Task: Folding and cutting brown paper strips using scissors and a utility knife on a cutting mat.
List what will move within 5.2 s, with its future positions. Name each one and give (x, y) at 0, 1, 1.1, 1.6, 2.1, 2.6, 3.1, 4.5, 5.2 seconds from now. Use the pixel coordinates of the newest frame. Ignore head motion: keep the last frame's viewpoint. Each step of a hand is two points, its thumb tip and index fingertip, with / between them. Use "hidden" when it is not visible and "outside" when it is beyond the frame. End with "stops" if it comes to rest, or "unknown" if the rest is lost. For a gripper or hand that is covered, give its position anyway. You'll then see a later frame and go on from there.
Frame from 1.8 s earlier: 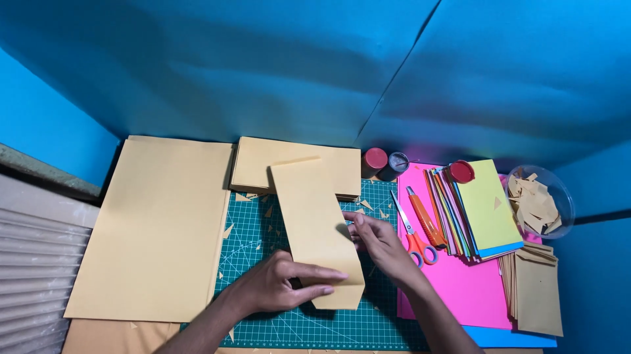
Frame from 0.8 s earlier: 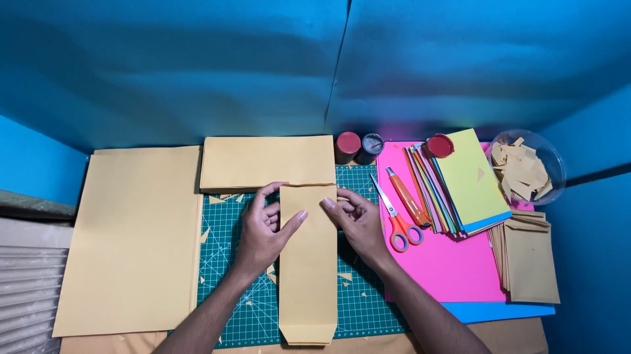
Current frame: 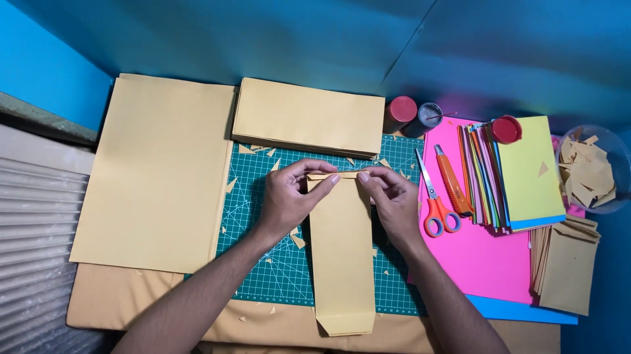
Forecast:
long brown paper envelope: (341, 252) (350, 261) (351, 261) (354, 245) (344, 250) (339, 257) (336, 258) stops
left hand: (336, 180)/(335, 168) (342, 187)/(343, 185) (342, 187)/(343, 185) (332, 175)/(333, 172) (333, 179)/(331, 164) (332, 180)/(333, 181) (333, 181)/(335, 182) stops
right hand: (364, 175)/(359, 171) (349, 184)/(348, 182) (350, 182)/(348, 181) (381, 168)/(377, 167) (370, 174)/(367, 172) (355, 184)/(358, 167) (367, 178)/(362, 167) (355, 185)/(350, 184) (350, 190)/(347, 185)

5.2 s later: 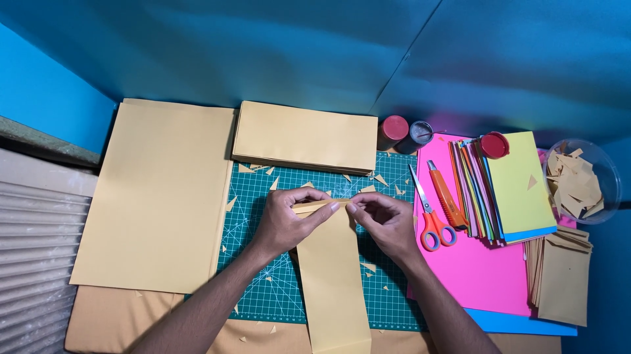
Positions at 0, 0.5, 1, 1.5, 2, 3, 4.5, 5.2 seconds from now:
long brown paper envelope: (332, 278) (331, 279) (332, 277) (339, 263) (329, 265) (293, 265) (286, 268) (280, 270)
orange utility knife: (446, 197) (446, 197) (446, 197) (446, 197) (446, 197) (382, 214) (400, 222) (379, 231)
left hand: (335, 205)/(334, 203) (335, 205)/(334, 204) (335, 207)/(334, 205) (318, 191)/(323, 192) (329, 202)/(318, 173) (338, 235)/(338, 200) (304, 211)/(328, 195) (302, 214)/(326, 200)
right hand: (347, 207)/(344, 201) (348, 204)/(344, 200) (349, 205)/(344, 203) (375, 192)/(372, 189) (376, 186)/(370, 185) (395, 207)/(370, 198) (405, 230)/(397, 211) (388, 245)/(384, 221)

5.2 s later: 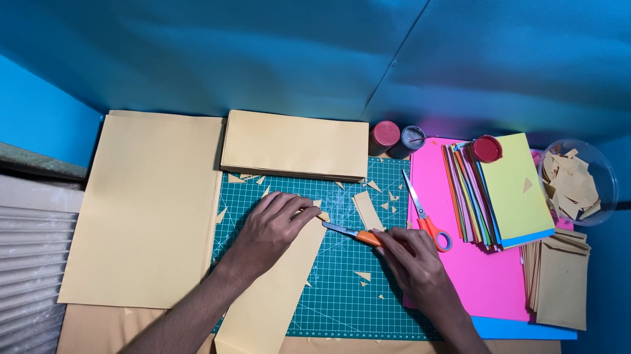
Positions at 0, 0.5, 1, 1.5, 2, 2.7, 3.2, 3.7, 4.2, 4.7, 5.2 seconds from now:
orange utility knife: (372, 239) (372, 237) (370, 227) (368, 224) (368, 222) stops
left hand: (294, 223)/(317, 209) (299, 232)/(324, 216) (304, 236)/(326, 221) (304, 235)/(326, 221) (303, 234)/(325, 220) stops
right hand: (382, 254)/(377, 229) (380, 251)/(373, 225) (379, 243)/(368, 216) (381, 238)/(369, 214) (377, 236)/(368, 213) (373, 232)/(360, 211) (377, 235)/(364, 211) stops

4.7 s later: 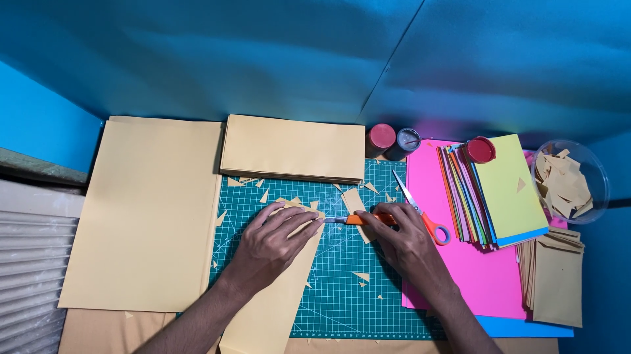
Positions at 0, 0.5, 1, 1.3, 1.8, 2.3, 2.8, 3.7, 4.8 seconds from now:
orange utility knife: (363, 219) (364, 219) (364, 221) (363, 222) (363, 223) (365, 223) (357, 223) (374, 222) (349, 220)
left hand: (302, 232)/(319, 219) (300, 232)/(321, 219) (300, 232)/(325, 218) (311, 231)/(319, 206) (301, 231)/(321, 217) (310, 233)/(316, 205) (299, 236)/(322, 216) (310, 233)/(317, 214) (309, 233)/(315, 215)
right hand: (375, 235)/(362, 210) (377, 232)/(364, 211) (377, 234)/(363, 212) (377, 236)/(364, 213) (376, 235)/(363, 213) (378, 237)/(365, 214) (370, 234)/(356, 212) (390, 236)/(376, 212) (359, 231)/(347, 210)

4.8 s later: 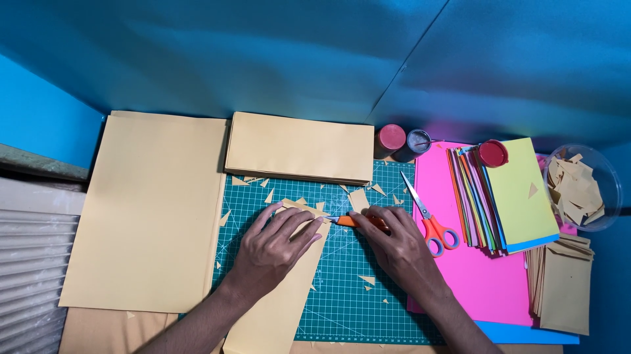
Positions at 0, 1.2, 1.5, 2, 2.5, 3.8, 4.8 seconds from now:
left hand: (315, 235)/(321, 217) (315, 238)/(316, 217) (315, 239)/(317, 215) (316, 243)/(313, 216) (321, 254)/(322, 224) (321, 255)/(323, 227) (324, 255)/(304, 210)

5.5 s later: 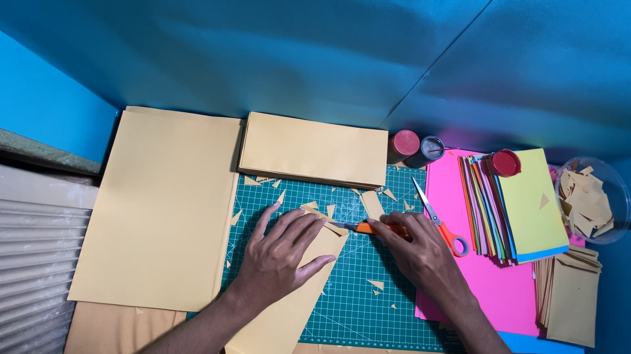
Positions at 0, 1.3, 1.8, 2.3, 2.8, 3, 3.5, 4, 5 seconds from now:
orange utility knife: (373, 229) (362, 229) (361, 230) (358, 227) (356, 228) (358, 228) (359, 225) (357, 223) (354, 219)
left hand: (333, 258)/(322, 218) (333, 259)/(329, 223) (333, 257)/(331, 228) (332, 258)/(332, 229) (332, 257)/(333, 225) (332, 257)/(335, 226) stops
right hand: (388, 242)/(372, 220) (375, 243)/(363, 221) (372, 243)/(361, 222) (370, 240)/(358, 217) (369, 240)/(356, 219) (372, 239)/(359, 218) (373, 237)/(359, 216) (371, 235)/(358, 213) (369, 229)/(353, 209)

